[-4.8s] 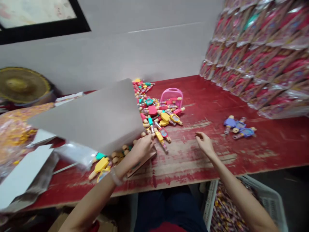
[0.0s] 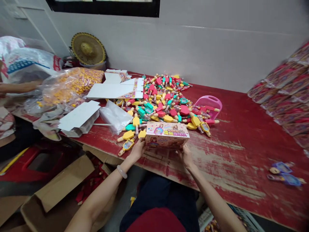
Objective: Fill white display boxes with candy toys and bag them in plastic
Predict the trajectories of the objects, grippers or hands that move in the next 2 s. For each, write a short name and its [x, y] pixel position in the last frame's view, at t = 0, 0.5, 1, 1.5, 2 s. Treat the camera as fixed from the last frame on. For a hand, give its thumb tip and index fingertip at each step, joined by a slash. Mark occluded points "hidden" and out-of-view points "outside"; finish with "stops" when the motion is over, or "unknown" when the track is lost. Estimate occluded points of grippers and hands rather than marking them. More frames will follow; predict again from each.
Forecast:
printed cardboard display box: [166, 135] [165, 134] [164, 137] [196, 153] [192, 150]
left hand: [146, 147]/[148, 146] [146, 147]/[149, 146] [165, 125]/[161, 121] [161, 146]/[164, 142] [118, 116]/[117, 119]
right hand: [178, 148]/[177, 146] [185, 114]/[185, 105] [167, 125]/[167, 121] [174, 132]/[178, 132] [168, 134]/[171, 135]

